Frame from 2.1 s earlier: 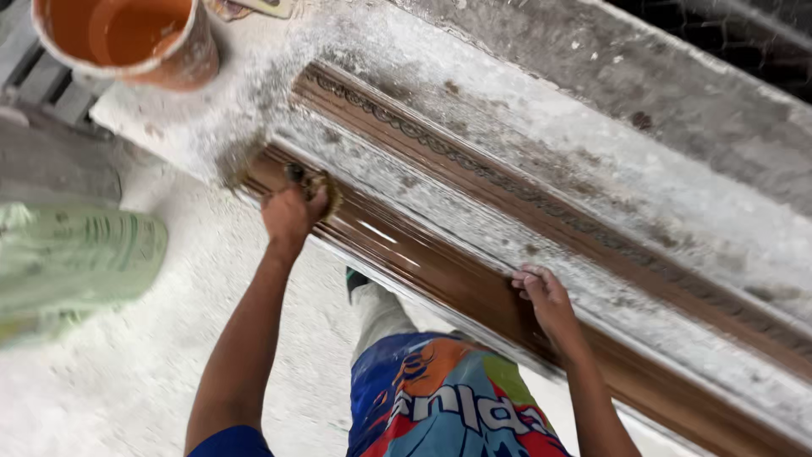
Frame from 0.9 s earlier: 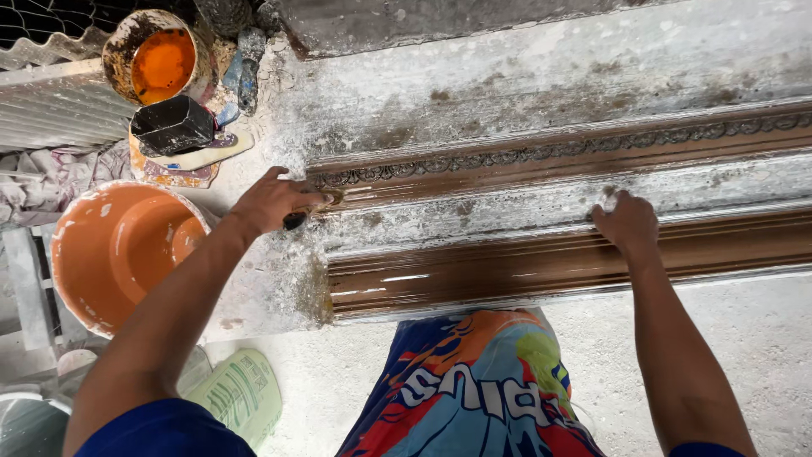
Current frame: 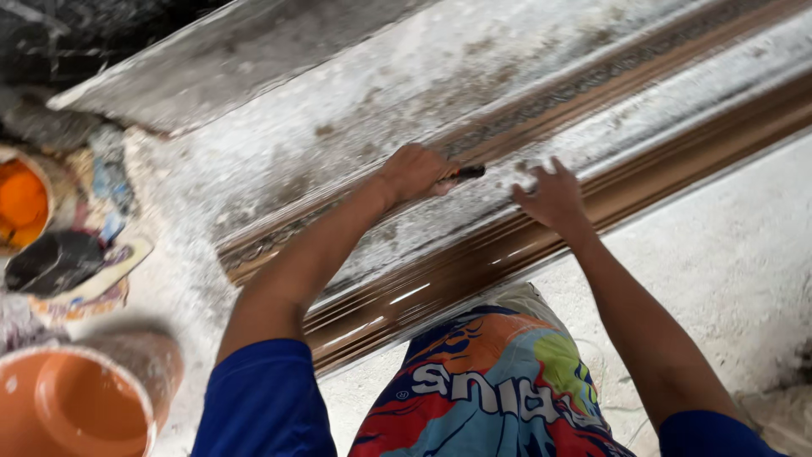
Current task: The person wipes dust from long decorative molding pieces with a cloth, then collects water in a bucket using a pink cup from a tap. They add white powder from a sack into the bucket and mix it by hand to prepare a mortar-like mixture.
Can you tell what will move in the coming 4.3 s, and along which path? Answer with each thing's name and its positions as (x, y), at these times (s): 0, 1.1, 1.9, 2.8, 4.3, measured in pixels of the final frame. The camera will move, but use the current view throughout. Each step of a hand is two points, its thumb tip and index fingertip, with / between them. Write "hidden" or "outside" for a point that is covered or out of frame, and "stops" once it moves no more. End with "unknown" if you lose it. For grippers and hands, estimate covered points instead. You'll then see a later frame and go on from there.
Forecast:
paintbrush with black handle: (450, 175) (733, 10) outside outside outside
left hand: (446, 187)/(447, 176) (737, 28)/(725, 14) outside outside outside
right hand: (510, 185)/(531, 169) (776, 135)/(778, 124) outside outside outside

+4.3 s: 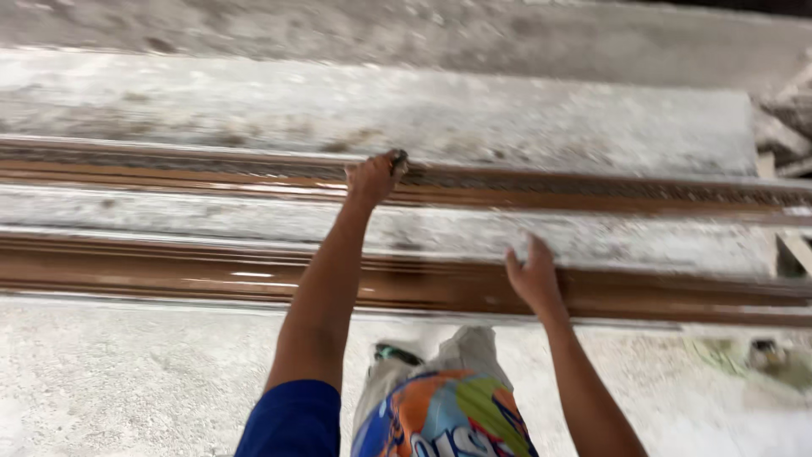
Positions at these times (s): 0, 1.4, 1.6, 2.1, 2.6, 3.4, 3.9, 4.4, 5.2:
paintbrush with black handle: (395, 163) outside outside outside (78, 154) (355, 155) (537, 181) (665, 189) (806, 197)
left hand: (406, 165)/(391, 151) outside outside outside (88, 162)/(99, 157) (366, 164)/(368, 152) (546, 191)/(544, 180) (677, 200)/(653, 197) outside/(803, 204)
right hand: (507, 247)/(525, 227) (219, 228)/(271, 213) (224, 229)/(280, 212) (220, 236)/(270, 227) (203, 236)/(240, 239) (422, 342)/(430, 331) (618, 354)/(619, 347) (733, 310)/(729, 302) (793, 360)/(783, 349)

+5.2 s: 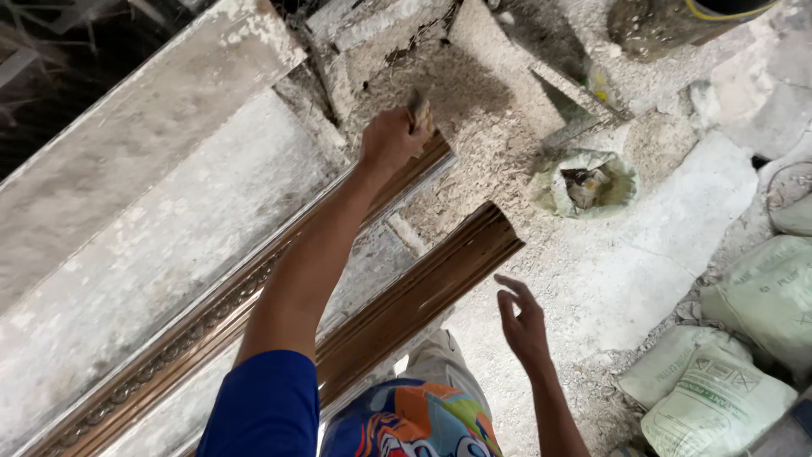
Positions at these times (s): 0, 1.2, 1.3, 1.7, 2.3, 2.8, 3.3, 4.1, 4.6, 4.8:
paintbrush with black handle: (419, 117) (143, 375) (121, 381) (32, 448) outside outside outside outside (38, 421) (94, 365)
left hand: (433, 124)/(426, 121) (145, 380)/(153, 379) (124, 389)/(127, 377) outside/(32, 454) outside outside outside outside (52, 421)/(49, 411) (108, 366)/(98, 353)
right hand: (500, 292)/(497, 277) outside/(235, 441) outside outside outside outside outside outside outside outside

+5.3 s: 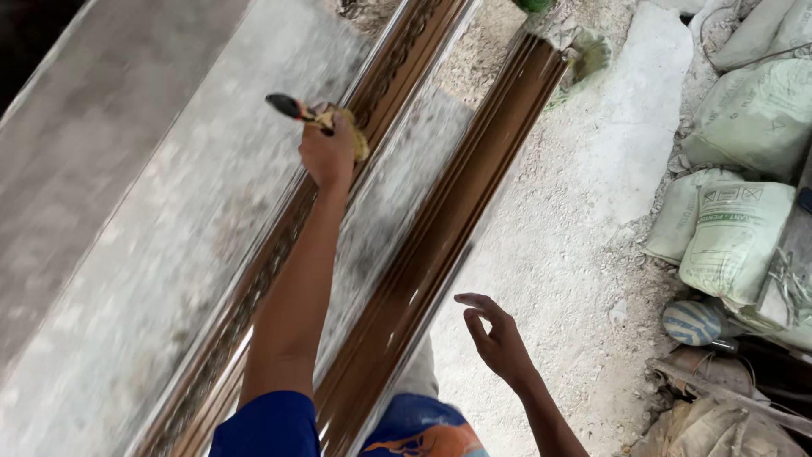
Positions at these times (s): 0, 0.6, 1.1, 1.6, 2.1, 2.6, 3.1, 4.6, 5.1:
paintbrush with black handle: (325, 123) outside (353, 142) (176, 410) outside outside outside outside outside
left hand: (337, 114)/(323, 106) outside (363, 135)/(346, 118) (189, 387)/(163, 379) outside outside outside outside outside
right hand: (467, 314)/(460, 299) (490, 287)/(482, 282) (490, 278)/(480, 269) (389, 408)/(389, 397) outside outside unknown

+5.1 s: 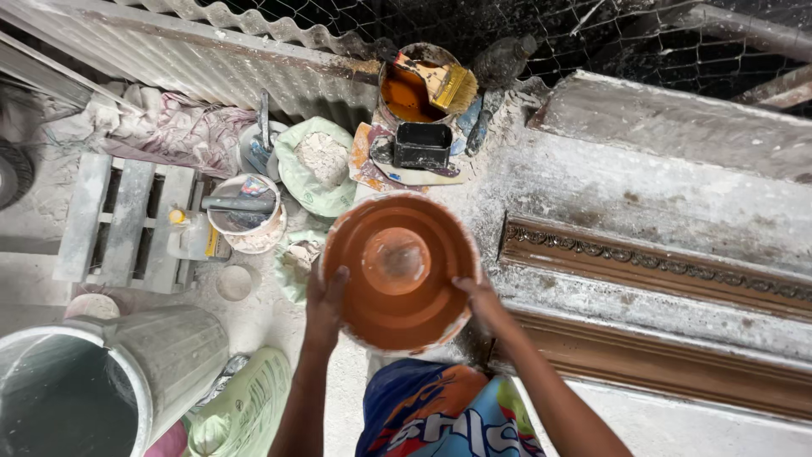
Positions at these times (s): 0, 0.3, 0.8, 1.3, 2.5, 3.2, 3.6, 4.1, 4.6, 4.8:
orange plastic bucket: (400, 273) (500, 300) outside outside outside outside outside outside outside outside
left hand: (342, 268)/(336, 247) (434, 279)/(423, 244) outside/(735, 437) outside outside outside outside outside outside outside
right hand: (456, 279)/(459, 267) (547, 318)/(540, 301) outside outside outside outside outside outside outside outside

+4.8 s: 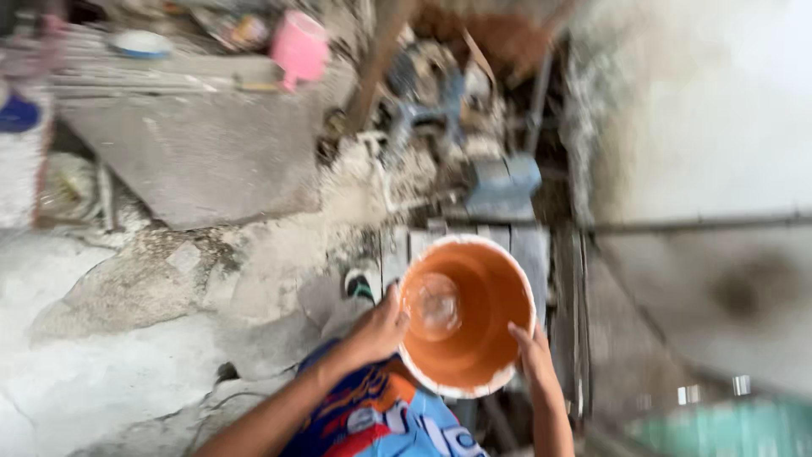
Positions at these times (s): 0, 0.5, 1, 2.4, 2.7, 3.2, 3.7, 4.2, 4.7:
orange plastic bucket: (464, 315) (400, 268) (309, 288) (273, 254) stops
pink cup with handle: (299, 48) (299, 48) (299, 48) (253, 100) (328, 180) (342, 167) stops
black tap handle: hidden hidden hidden (362, 166) (363, 156) (362, 151) (354, 150) stops
left hand: (404, 314)/(391, 286) (380, 324)/(344, 310) (335, 312)/(328, 312) (274, 141)/(266, 121) (339, 208)/(329, 208) (351, 194)/(348, 198) (344, 191)/(345, 195) stops
right hand: (508, 323)/(506, 309) (436, 229)/(429, 226) (390, 206)/(382, 199) (368, 173)/(358, 161) (356, 165)/(358, 155) (353, 155)/(363, 149) (360, 146)/(354, 145) stops

